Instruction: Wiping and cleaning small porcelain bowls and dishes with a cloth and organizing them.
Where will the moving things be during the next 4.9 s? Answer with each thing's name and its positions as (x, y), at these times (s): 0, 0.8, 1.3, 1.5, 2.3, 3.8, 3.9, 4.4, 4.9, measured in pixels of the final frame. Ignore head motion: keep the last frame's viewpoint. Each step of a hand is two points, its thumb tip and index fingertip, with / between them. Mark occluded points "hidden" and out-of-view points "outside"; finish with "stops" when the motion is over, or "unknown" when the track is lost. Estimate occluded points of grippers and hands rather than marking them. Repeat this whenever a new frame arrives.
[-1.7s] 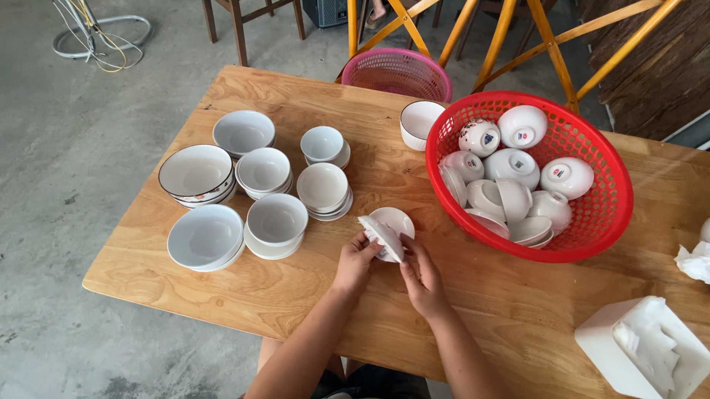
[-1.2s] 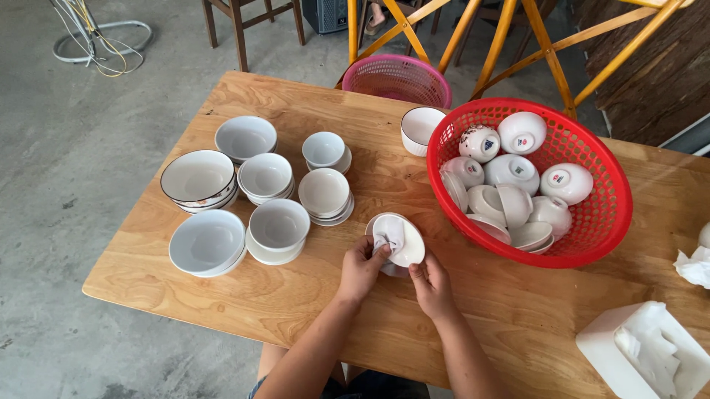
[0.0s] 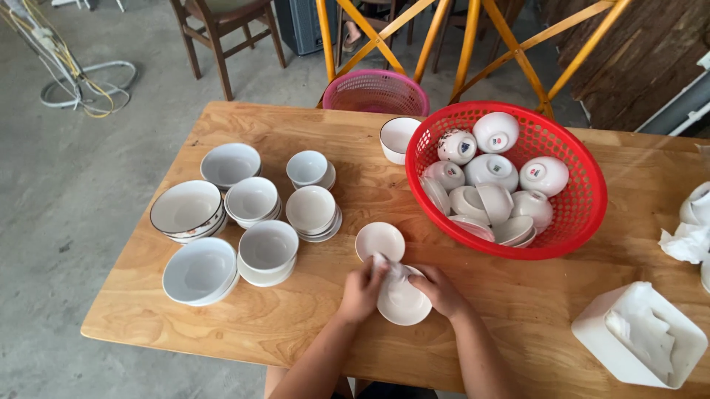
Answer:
white wiping cloth: (389, 272) (374, 256) (373, 261) (374, 262) (340, 238) (407, 273) (408, 276) (378, 247) (382, 257)
small white porcelain dish: (404, 297) (474, 217) (457, 223) (467, 224) stops
small white porcelain dish: (379, 242) (379, 242) (379, 242) (379, 242) (375, 243) (415, 257) (415, 261) (396, 276) (395, 275)
left hand: (390, 270)/(390, 266) (368, 249)/(374, 260) (370, 255)/(370, 265) (372, 256)/(372, 267) (336, 241)/(339, 234) (395, 287)/(403, 272) (398, 294)/(406, 279) (368, 257)/(367, 249) (382, 265)/(381, 257)
right hand: (408, 276)/(397, 279) (505, 212)/(504, 197) (468, 227)/(462, 202) (465, 225)/(460, 211) (380, 269)/(377, 252) (442, 239)/(406, 232) (443, 241)/(405, 234) (416, 257)/(391, 252) (414, 263)/(388, 243)

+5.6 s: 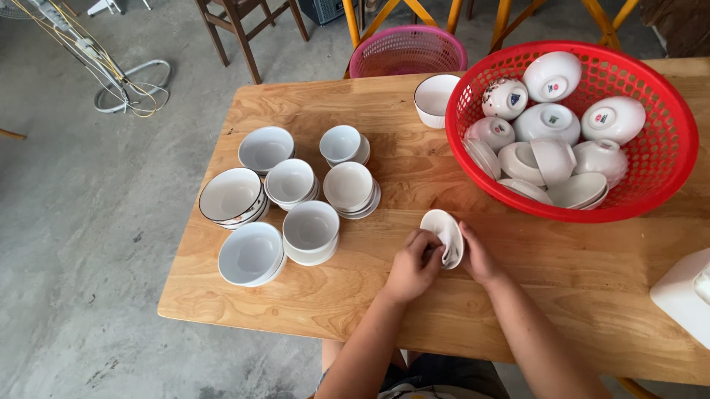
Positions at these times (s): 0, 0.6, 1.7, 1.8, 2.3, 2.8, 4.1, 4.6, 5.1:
white wiping cloth: (445, 246) (424, 228) (452, 251) (442, 245) (457, 250) (425, 244) (434, 235) (440, 231) (442, 231)
small white porcelain dish: (443, 237) (439, 244) (442, 235) (448, 237) (442, 232) (442, 250) (504, 243) (531, 147) (520, 162)
left hand: (447, 255)/(445, 251) (415, 238)/(414, 228) (449, 261)/(448, 251) (447, 258)/(444, 247) (448, 260)/(449, 250) (425, 244)/(420, 236) (421, 244)/(421, 237) (424, 242)/(426, 235) (424, 240)/(428, 234)
right hand: (466, 220)/(438, 216) (460, 227)/(432, 217) (465, 221)/(434, 226) (472, 219)/(438, 219) (470, 221)/(438, 223) (457, 229)/(425, 224) (514, 247)/(502, 224) (545, 149)/(546, 126) (543, 166)/(524, 148)

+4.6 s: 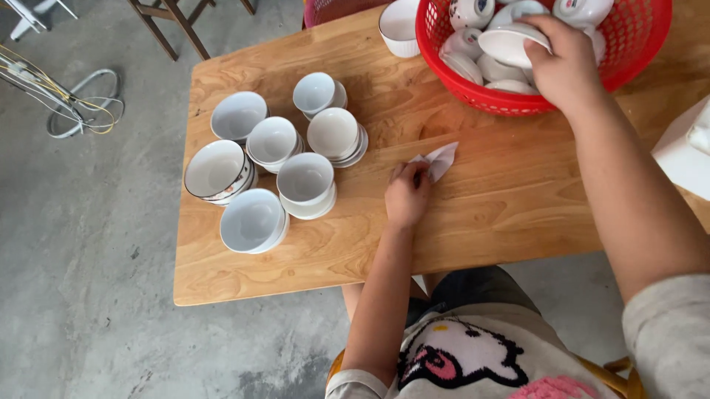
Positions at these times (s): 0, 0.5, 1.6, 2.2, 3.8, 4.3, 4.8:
white wiping cloth: (438, 161) (439, 160) (438, 161) (440, 158) (431, 131) (424, 139) (441, 143)
small white porcelain dish: (514, 44) (504, 67) (492, 70) stops
left hand: (424, 175)/(425, 168) (425, 173)/(427, 166) (426, 172)/(427, 166) (425, 180)/(407, 154) (414, 145)/(410, 135) (412, 149)/(407, 138) (423, 151)/(420, 139)
right hand: (528, 44)/(525, 20) (528, 66)/(505, 53) (491, 128)/(494, 109) (357, 187)/(332, 157) unknown

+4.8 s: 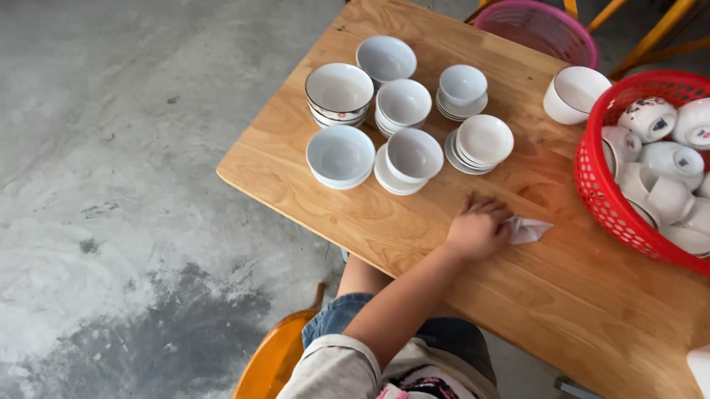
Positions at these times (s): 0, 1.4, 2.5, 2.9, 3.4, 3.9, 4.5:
white wiping cloth: (526, 229) hidden (484, 218) (496, 226) (490, 219) (517, 227) (519, 251)
small white porcelain dish: (485, 140) (494, 179) (510, 214) (506, 219) (502, 236) (519, 219) (516, 221)
left hand: (505, 225)/(508, 212) (489, 226)/(494, 215) (477, 217)/(481, 203) (497, 229)/(508, 209) (483, 223)/(492, 208) (514, 244)/(515, 231) (501, 253)/(522, 247)
right hand: (630, 340)/(615, 284) (490, 203)/(491, 194) (526, 232)/(522, 227) (513, 219)/(513, 200) (502, 222)/(488, 203) (556, 214)/(524, 198) (554, 213)/(514, 204)

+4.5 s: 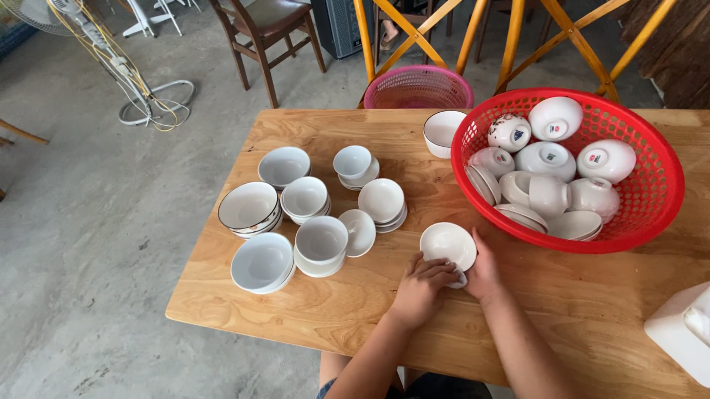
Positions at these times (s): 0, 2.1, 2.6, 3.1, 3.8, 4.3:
white wiping cloth: (455, 277) (411, 295) (399, 292) (395, 286) (415, 310) (416, 315)
small white porcelain dish: (448, 247) (412, 278) (398, 275) (394, 268) (431, 298) (422, 305)
left hand: (441, 285)/(456, 272) (416, 306)/(411, 289) (396, 302)/(397, 280) (399, 299)/(397, 282) (418, 325)/(427, 308) (417, 327)/(419, 315)

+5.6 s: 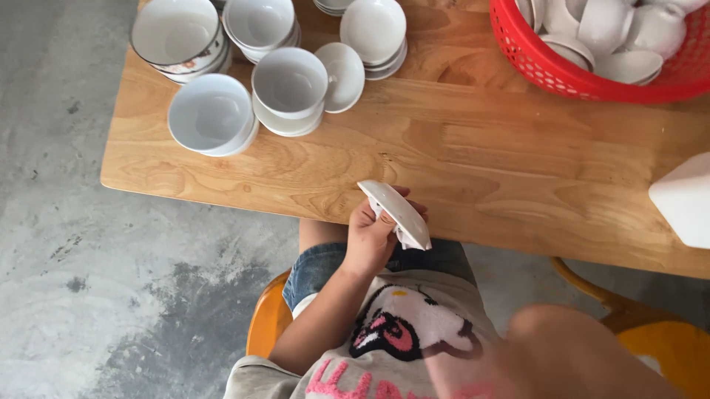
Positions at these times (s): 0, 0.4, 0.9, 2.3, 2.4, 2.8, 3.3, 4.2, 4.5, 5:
white wiping cloth: (390, 224) (390, 228) (371, 214) (371, 215) (370, 212) (373, 219) (374, 221) (376, 230) (358, 230) (372, 170)
small white porcelain dish: (395, 213) (406, 230) (392, 213) (607, 124) (676, 85) (596, 14) hidden hidden hidden hidden
small white porcelain dish: (341, 76) (341, 76) (341, 76) (341, 76) (341, 76) (341, 76) (341, 76) (353, 98) (381, 145) (386, 181)
left hand: (397, 208)/(407, 193) (403, 218)/(407, 204) (392, 209)/(398, 204) (363, 209)/(365, 192) (367, 211)/(370, 194) (371, 214)/(374, 197) (372, 215)/(375, 197) (376, 221)/(377, 207) (368, 218)/(367, 215) (374, 178)/(358, 154)
right hand: (383, 318)/(387, 261) outside/(299, 390) (403, 340)/(388, 311) (617, 150)/(620, 139) (667, 125)/(680, 103) (641, 20)/(644, 17) (596, 13)/(602, 18) (364, 142)/(353, 127) (391, 174)/(391, 171) (422, 181)/(430, 148)

